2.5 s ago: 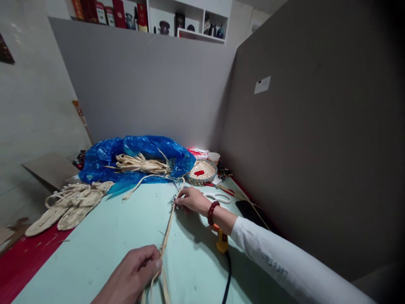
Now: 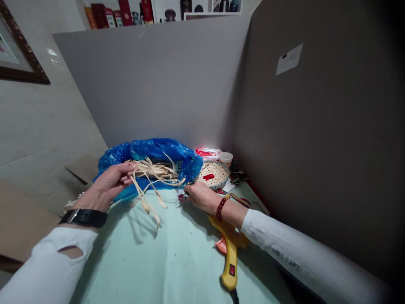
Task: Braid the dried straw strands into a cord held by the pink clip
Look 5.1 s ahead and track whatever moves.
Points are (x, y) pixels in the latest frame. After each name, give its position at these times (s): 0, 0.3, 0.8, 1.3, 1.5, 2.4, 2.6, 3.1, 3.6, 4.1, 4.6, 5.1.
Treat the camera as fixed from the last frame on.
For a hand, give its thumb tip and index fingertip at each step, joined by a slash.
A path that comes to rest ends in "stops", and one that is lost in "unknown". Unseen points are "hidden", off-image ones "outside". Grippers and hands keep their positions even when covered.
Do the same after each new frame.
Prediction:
braided straw cord with loose strands: (137, 173) (164, 205) (172, 211) (174, 209) (174, 208) (174, 212) (174, 212) (175, 212) (173, 212) (173, 214) (175, 215) (177, 216)
pink binder clip: (182, 198) (184, 198) (180, 205) (181, 207) (181, 206) (181, 205) (181, 205) (182, 205) (179, 203) (181, 208) stops
left hand: (140, 168)/(131, 169) (167, 202)/(160, 203) (175, 209)/(170, 216) (173, 211)/(169, 217) (172, 210)/(169, 217) (171, 214)/(178, 218) (171, 215)/(180, 216) (172, 215)/(176, 222) (171, 216)/(169, 224) (172, 214)/(169, 223) (174, 216)/(169, 225) (176, 215)/(175, 225)
right hand: (191, 197)/(190, 198) (193, 198)/(190, 199) (188, 204)/(188, 205) (189, 206)/(188, 207) (189, 206)/(189, 206) (190, 205)/(188, 205) (190, 205)/(188, 205) (190, 208)/(187, 202) (181, 208)/(184, 203) (185, 209)/(188, 212) stops

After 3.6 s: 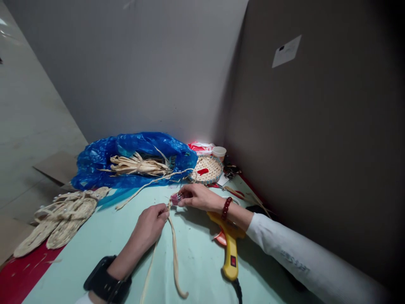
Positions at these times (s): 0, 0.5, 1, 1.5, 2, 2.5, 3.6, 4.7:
pink binder clip: (175, 199) (177, 204) (177, 204) (177, 204) (178, 203) (180, 197) (182, 207) (177, 203)
right hand: (177, 204)/(180, 198) (181, 205)/(184, 208) (182, 204)/(183, 205) (182, 204)/(183, 205) (181, 205)/(180, 203) (191, 195)/(187, 191) (186, 205)/(187, 206) (179, 208)/(182, 205)

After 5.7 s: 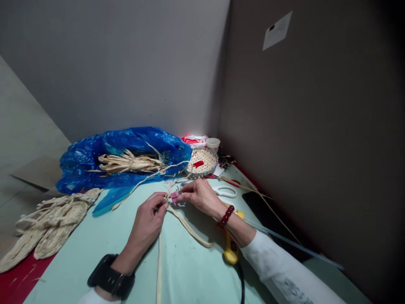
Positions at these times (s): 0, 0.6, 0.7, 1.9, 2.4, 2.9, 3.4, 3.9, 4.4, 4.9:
braided straw cord with loose strands: (168, 203) (172, 210) (171, 209) (172, 215) (174, 217) (178, 217) (179, 218) stops
left hand: (168, 203)/(169, 210) (172, 206)/(178, 212) (172, 207)/(173, 215) (179, 217)/(173, 223) (178, 222)/(176, 230) (184, 231)/(183, 248) (189, 234)/(191, 252) (180, 220)/(173, 234) (185, 217)/(179, 222) (183, 216)/(180, 225)
right hand: (176, 197)/(181, 202) (177, 197)/(182, 203) (178, 199)/(182, 204) (179, 214)/(178, 228) (180, 215)/(179, 228) (184, 217)/(181, 226) (186, 220)/(179, 228) (182, 221)/(177, 227) (185, 220)/(184, 232) (192, 223)/(189, 231)

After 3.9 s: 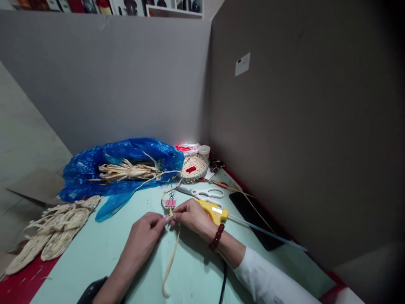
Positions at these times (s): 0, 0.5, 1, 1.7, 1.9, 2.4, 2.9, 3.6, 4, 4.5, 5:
left hand: (173, 218)/(166, 230) (177, 215)/(172, 221) (175, 214)/(173, 222) (175, 218)/(169, 225) (174, 216)/(167, 225) (173, 218)/(167, 226) (168, 221)/(167, 233) (168, 222)/(171, 232) (176, 221)/(175, 223) (176, 215)/(169, 222) (176, 218)/(168, 226)
right hand: (175, 219)/(170, 225) (177, 218)/(177, 228) (183, 220)/(181, 229) (179, 228)/(177, 230) (176, 246)/(170, 241) (173, 217)/(173, 226) (177, 217)/(174, 226) (176, 219)/(173, 227) (176, 216)/(173, 219) (177, 217)/(176, 216) (178, 228)/(176, 228)

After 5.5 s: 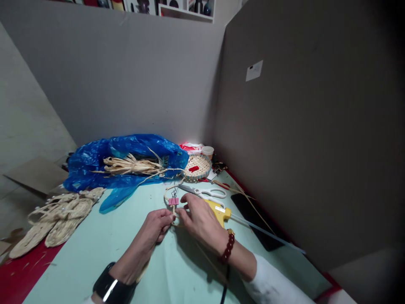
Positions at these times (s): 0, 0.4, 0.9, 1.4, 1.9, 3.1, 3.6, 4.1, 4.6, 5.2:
left hand: (178, 216)/(170, 222) (177, 218)/(172, 224) (172, 218)/(171, 230) (178, 234)/(183, 238) (180, 218)/(176, 223) (177, 218)/(174, 222) (179, 216)/(173, 220) (179, 219)/(173, 219) (175, 218)/(174, 227) (186, 235)/(189, 237)
right hand: (179, 211)/(180, 212) (177, 215)/(178, 224) (179, 216)/(177, 221) (179, 219)/(177, 222) (179, 217)/(176, 220) (177, 243)/(171, 232) (181, 217)/(179, 219) (180, 215)/(178, 225) (182, 217)/(179, 223) (182, 218)/(178, 226)

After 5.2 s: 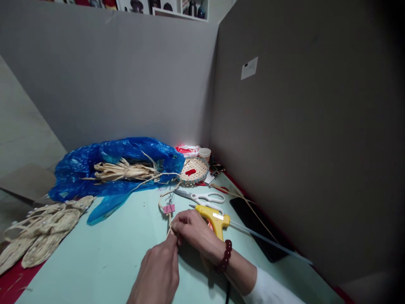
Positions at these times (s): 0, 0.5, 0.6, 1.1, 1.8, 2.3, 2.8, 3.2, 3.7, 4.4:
left hand: (181, 248)/(185, 249) (166, 228)/(165, 231) (174, 235)/(171, 238) (171, 227)/(167, 239) (173, 228)/(170, 241) (171, 232)/(167, 242) (165, 225)/(164, 242) (180, 255)/(182, 266) (176, 226)/(170, 240) (175, 231)/(167, 242)
right hand: (177, 229)/(172, 237) (175, 231)/(170, 234) (175, 230)/(171, 232) (176, 232)/(175, 240) (173, 268)/(165, 258) (172, 232)/(170, 244) (174, 228)/(171, 239) (177, 231)/(169, 243) (175, 231)/(168, 245) (181, 261)/(173, 256)

